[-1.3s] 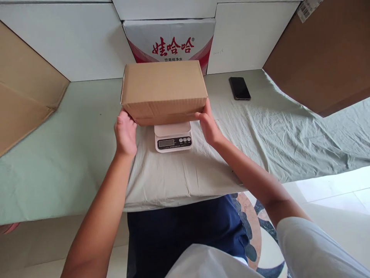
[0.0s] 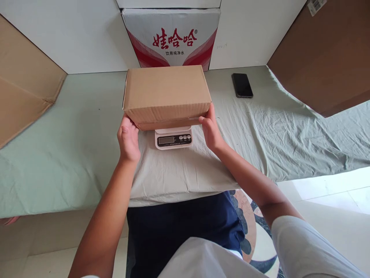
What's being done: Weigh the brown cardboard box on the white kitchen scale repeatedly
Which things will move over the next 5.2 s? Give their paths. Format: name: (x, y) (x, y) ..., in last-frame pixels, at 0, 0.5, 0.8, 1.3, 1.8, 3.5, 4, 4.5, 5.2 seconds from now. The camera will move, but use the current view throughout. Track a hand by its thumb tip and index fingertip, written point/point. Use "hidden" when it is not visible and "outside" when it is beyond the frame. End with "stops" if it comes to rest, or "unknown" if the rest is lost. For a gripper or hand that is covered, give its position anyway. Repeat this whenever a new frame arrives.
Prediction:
small brown cardboard box: (167, 97) (166, 97) (166, 97) (166, 97) (166, 97) (161, 69) (164, 75) stops
left hand: (121, 125)/(141, 111) (107, 124)/(116, 100) (117, 139)/(111, 101) (86, 124)/(115, 103) (96, 124)/(129, 106) (120, 90)/(133, 79) unknown
right hand: (197, 118)/(198, 93) (211, 107)/(211, 90) (223, 102)/(215, 91) (217, 104)/(210, 94) (212, 106)/(206, 92) (191, 84)/(197, 61) (182, 78)/(188, 69) (190, 74)/(193, 66) (218, 73)/(214, 74)

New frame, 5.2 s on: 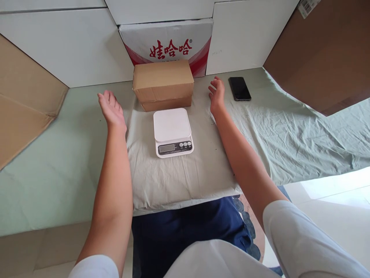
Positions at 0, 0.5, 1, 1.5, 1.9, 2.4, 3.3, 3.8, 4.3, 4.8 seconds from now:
small brown cardboard box: (164, 85) (164, 85) (162, 82) (164, 94) (166, 106) stops
left hand: (84, 95)/(107, 90) (122, 88)/(136, 86) (129, 90)/(139, 89) (117, 130)/(135, 114) (128, 137)/(139, 118) (127, 138)/(137, 118) (81, 136)/(107, 113) (96, 133)/(112, 114) (101, 133)/(116, 115) (107, 133)/(121, 115)
right hand: (215, 79)/(211, 79) (194, 82)/(190, 82) (183, 83)/(183, 78) (195, 124)/(199, 90) (195, 130)/(199, 101) (196, 128)/(196, 102) (235, 105)/(233, 90) (225, 110)/(224, 94) (222, 111)/(218, 97) (218, 112)/(212, 102)

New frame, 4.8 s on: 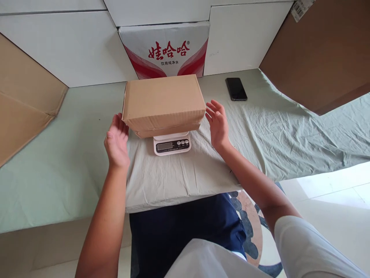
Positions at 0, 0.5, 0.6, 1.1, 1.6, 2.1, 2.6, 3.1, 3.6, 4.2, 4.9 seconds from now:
small brown cardboard box: (164, 106) (164, 106) (164, 105) (161, 95) (158, 80) (160, 85) (161, 86) (161, 86) (161, 85) (161, 85) (166, 96)
left hand: (107, 130)/(120, 113) (116, 132)/(132, 118) (119, 133)/(135, 119) (122, 124)/(133, 113) (131, 90)/(138, 96) (133, 92)/(140, 95) (102, 94)/(113, 93) (110, 92)/(123, 92) (129, 96)/(138, 92) (139, 98)/(142, 100) (130, 129)/(140, 116)
right hand: (215, 110)/(209, 101) (209, 115)/(202, 101) (206, 116)/(199, 102) (195, 110)/(195, 94) (179, 84)/(184, 73) (179, 87)/(183, 79) (225, 71)/(218, 69) (209, 75)/(205, 75) (186, 84)/(183, 82) (181, 90)/(181, 81) (196, 117)/(196, 93)

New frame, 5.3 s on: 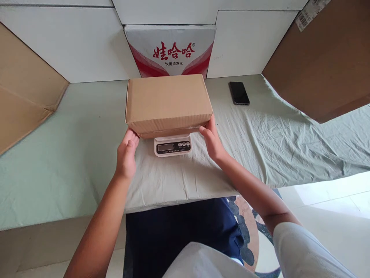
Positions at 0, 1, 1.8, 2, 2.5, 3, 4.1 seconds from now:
left hand: (133, 138)/(141, 121) (134, 137)/(141, 119) (106, 134)/(114, 115) (105, 134)/(113, 115) (108, 134)/(116, 116) (109, 136)/(117, 116) (110, 137)/(116, 117)
right hand: (197, 127)/(198, 104) (197, 126)/(197, 105) (218, 117)/(218, 101) (219, 116)/(218, 102) (215, 118)/(213, 103) (214, 118)/(211, 105) (209, 120)/(207, 108)

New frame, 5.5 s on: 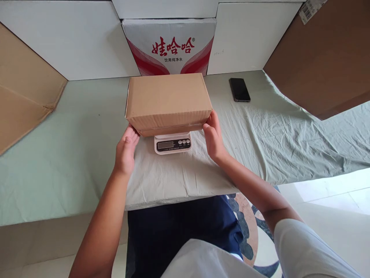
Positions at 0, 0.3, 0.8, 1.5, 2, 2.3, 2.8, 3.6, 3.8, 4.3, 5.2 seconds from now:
small brown cardboard box: (168, 105) (168, 99) (163, 65) (164, 81) (164, 82) (164, 82) (164, 82) (163, 81) (162, 77) (160, 70) (169, 104)
left hand: (129, 136)/(140, 119) (129, 131)/(141, 116) (129, 80)/(132, 86) (135, 89)/(140, 98) (134, 88)/(139, 90) (111, 92)/(119, 89) (134, 91)/(141, 88) (135, 90)/(141, 90) (133, 89)/(141, 90) (128, 84)/(137, 87) (134, 137)/(142, 117)
right hand: (202, 124)/(200, 107) (196, 121)/(199, 103) (181, 79)/(191, 62) (180, 87)/(188, 77) (183, 86)/(189, 77) (209, 76)/(211, 71) unknown

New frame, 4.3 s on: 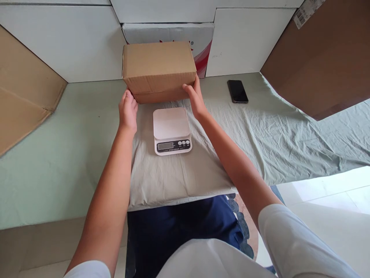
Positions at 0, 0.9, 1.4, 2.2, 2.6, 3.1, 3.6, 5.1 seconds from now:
small brown cardboard box: (160, 72) (169, 105) stops
left hand: (128, 86)/(137, 89) (135, 138)/(143, 118) (134, 138)/(144, 119) (134, 138)/(141, 119) (127, 138)/(132, 116) (126, 137)/(133, 118) (130, 138)/(140, 121) (133, 138)/(141, 119)
right hand: (182, 82)/(187, 68) (195, 129)/(197, 105) (195, 129)/(198, 106) (196, 129)/(197, 106) (204, 123)/(210, 103) (204, 121)/(206, 102) (203, 123)/(201, 103) (203, 123)/(200, 103)

